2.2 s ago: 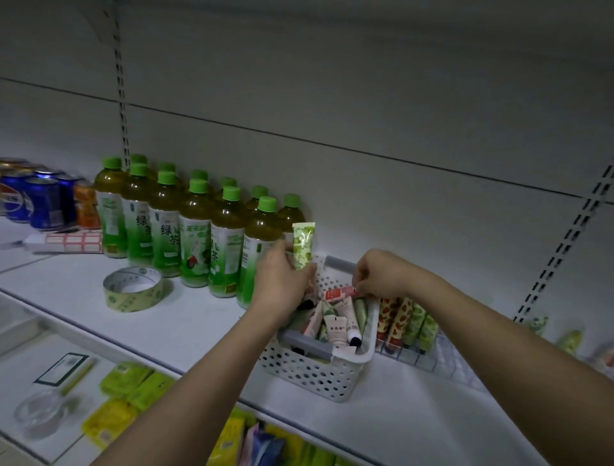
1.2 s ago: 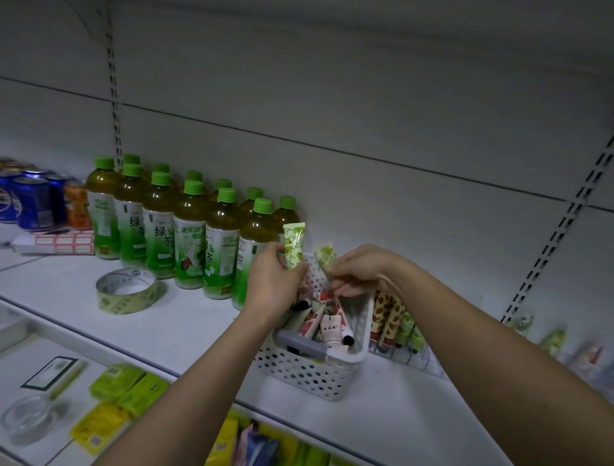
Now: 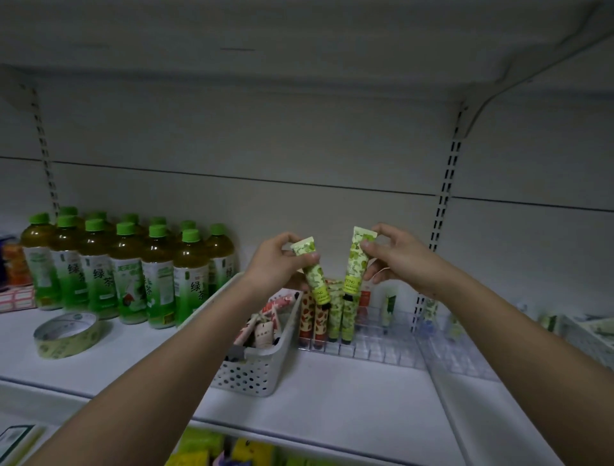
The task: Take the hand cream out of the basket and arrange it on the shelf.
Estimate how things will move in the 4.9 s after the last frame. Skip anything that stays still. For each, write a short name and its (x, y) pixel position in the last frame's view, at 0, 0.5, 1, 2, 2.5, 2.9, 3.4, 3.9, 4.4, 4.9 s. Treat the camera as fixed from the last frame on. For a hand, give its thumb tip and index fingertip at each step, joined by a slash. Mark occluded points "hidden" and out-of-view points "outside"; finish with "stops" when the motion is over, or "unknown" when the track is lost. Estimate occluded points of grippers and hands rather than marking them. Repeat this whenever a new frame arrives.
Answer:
light green patterned hand cream tube: (313, 272) (335, 299) (336, 315) (337, 321) (334, 325) stops
light green patterned hand cream tube: (358, 262) (380, 292) (365, 308) (357, 317) (350, 326) stops
pink hand cream tube: hidden hidden hidden hidden hidden hidden hidden (243, 290) (224, 285) (218, 286)
left hand: (317, 258)/(307, 251) (337, 274)/(337, 272) (339, 293)/(339, 288) (333, 292)/(341, 283) (306, 318)/(303, 308) (301, 305)/(299, 294) (241, 301)/(245, 294) (251, 293)/(245, 301) (240, 276)/(229, 268) (229, 266)/(224, 264)
right hand: (360, 242)/(362, 243) (389, 267)/(385, 273) (375, 285)/(371, 290) (369, 292)/(362, 292) (356, 303)/(349, 303) (356, 293)/(351, 284) (304, 270)/(298, 269) (275, 292)/(268, 293) (253, 328)/(256, 320) (243, 303)/(251, 303)

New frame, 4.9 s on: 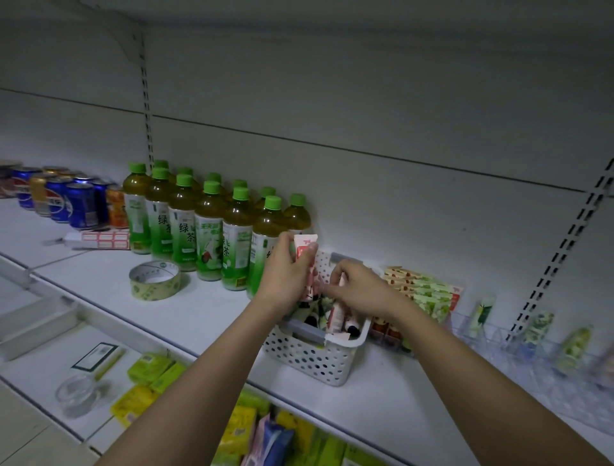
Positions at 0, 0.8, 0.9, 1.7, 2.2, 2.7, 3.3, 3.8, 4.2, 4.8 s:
pink hand cream tube: (306, 261) (328, 248) (366, 238) (491, 288) (465, 294) (457, 302) (454, 316) stops
pink hand cream tube: (338, 307) (428, 258) (460, 260) (522, 291) (478, 299) (468, 311) stops
left hand: (313, 241)/(306, 237) (326, 225)/(321, 226) (360, 213)/(357, 208) (480, 263)/(482, 260) (461, 271)/(461, 267) (458, 277)/(461, 274) (458, 290)/(458, 284) (382, 240)/(381, 234) (327, 279)/(326, 267) (326, 274)/(323, 273)
right hand: (320, 282)/(329, 284) (439, 244)/(435, 234) (470, 242)/(469, 232) (532, 274)/(531, 275) (480, 279)/(475, 277) (469, 291)/(463, 286) (476, 294)/(464, 284) (451, 240)/(440, 235) (371, 267)/(366, 262) (339, 293)/(338, 290)

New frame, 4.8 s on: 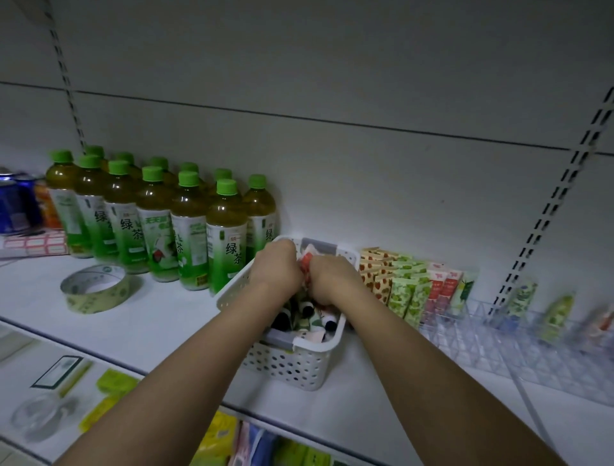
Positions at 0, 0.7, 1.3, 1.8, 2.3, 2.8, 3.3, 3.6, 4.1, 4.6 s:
pink hand cream tube: hidden (285, 205) (377, 201) (451, 232) (456, 267) (450, 270) (444, 269) (448, 273) (447, 290) (442, 299)
pink hand cream tube: (308, 261) (315, 258) (421, 236) (533, 242) (520, 262) (469, 285) (449, 300) stops
left hand: (296, 263)/(293, 263) (296, 209)/(283, 201) (388, 194)/(370, 161) (450, 209)/(441, 197) (466, 230)/(467, 232) (455, 237)/(460, 238) (452, 237)/(450, 238) (457, 240)/(456, 240) (445, 255)/(446, 250) (444, 263)/(447, 265)
right hand: (313, 282)/(312, 280) (322, 245)/(320, 238) (433, 200)/(424, 199) (550, 208)/(547, 203) (530, 235)/(527, 229) (485, 257)/(478, 261) (461, 277)/(452, 275) (469, 271)/(462, 258) (453, 382)/(437, 362) (446, 416)/(431, 369)

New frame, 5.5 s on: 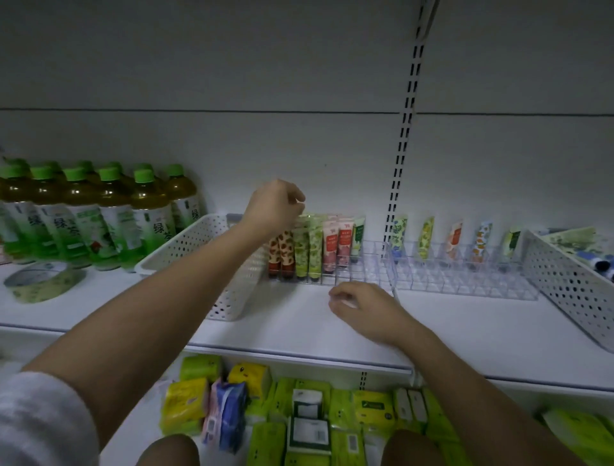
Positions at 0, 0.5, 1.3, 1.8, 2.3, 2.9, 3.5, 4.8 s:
pink hand cream tube: hidden hidden (199, 197) (177, 175) (216, 167) (287, 189) (307, 226) (317, 238)
pink hand cream tube: (240, 238) (240, 238) (237, 245) (244, 188) (297, 172) (361, 193) (364, 222) (344, 247)
left hand: (299, 199)/(302, 194) (201, 232)/(206, 223) (208, 213)/(204, 208) (206, 195)/(195, 189) (236, 159)/(245, 179) (298, 184)/(293, 172) (314, 203)/(313, 204) (319, 217)/(319, 217)
right hand: (330, 300)/(327, 294) (259, 214)/(249, 215) (241, 242)/(239, 234) (231, 202)/(243, 167) (289, 165)/(302, 144) (366, 171)/(364, 172) (367, 201)/(366, 202) (346, 229)/(342, 231)

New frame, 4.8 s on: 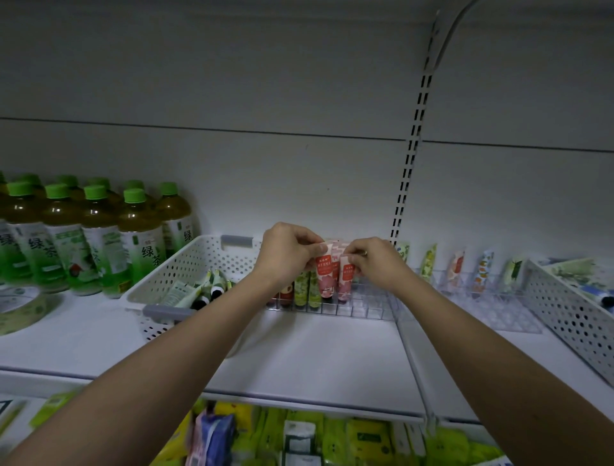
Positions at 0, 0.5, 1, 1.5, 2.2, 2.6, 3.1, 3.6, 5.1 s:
pink hand cream tube: (325, 273) (326, 275) (332, 276) (334, 279) (331, 287) stops
left hand: (324, 246)/(324, 246) (330, 249)/(327, 247) (333, 253)/(331, 248) (334, 253)/(339, 249) (325, 249)/(331, 237) (228, 222)/(235, 215) (206, 286)/(203, 284) (191, 263)/(196, 245) (239, 209)/(243, 196)
right hand: (349, 256)/(344, 258) (351, 302)/(348, 304) (335, 355)/(331, 328) (336, 355)/(332, 328) (335, 356)/(331, 332) (294, 248)/(287, 253) (249, 241)/(237, 244) (208, 310)/(210, 310) (250, 203)/(246, 212)

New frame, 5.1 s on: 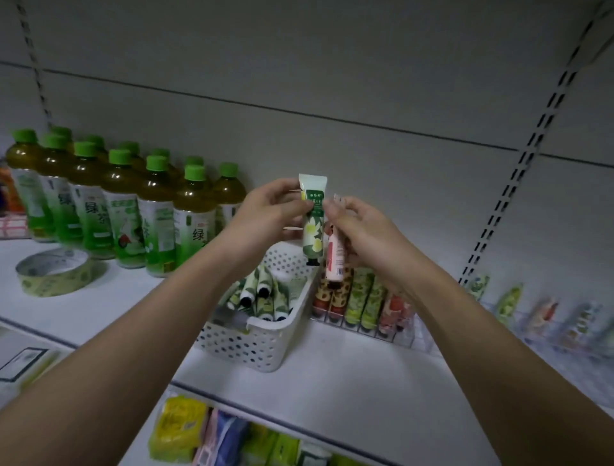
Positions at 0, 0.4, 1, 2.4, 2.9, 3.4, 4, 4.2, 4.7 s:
pink hand cream tube: (335, 245) (383, 233) (473, 274) (412, 317) stops
dark green lemon-print hand cream tube: (313, 218) (343, 214) (420, 251) (437, 253) (470, 271) (450, 279) (449, 292) (447, 285) (447, 285)
left hand: (311, 204)/(316, 191) (343, 194)/(348, 186) (424, 231)/(416, 218) (434, 233)/(431, 222) (462, 249)/(469, 247) (458, 252)/(458, 250) (469, 251)/(458, 245) (455, 248)/(448, 240) (267, 239)/(272, 229)
right hand: (327, 200)/(318, 209) (385, 196)/(376, 203) (493, 243)/(490, 249) (442, 280)/(434, 272) (456, 394)/(439, 389) (433, 412)/(411, 363) (431, 411)/(410, 364) (438, 396)/(420, 380) (370, 258)/(365, 266)

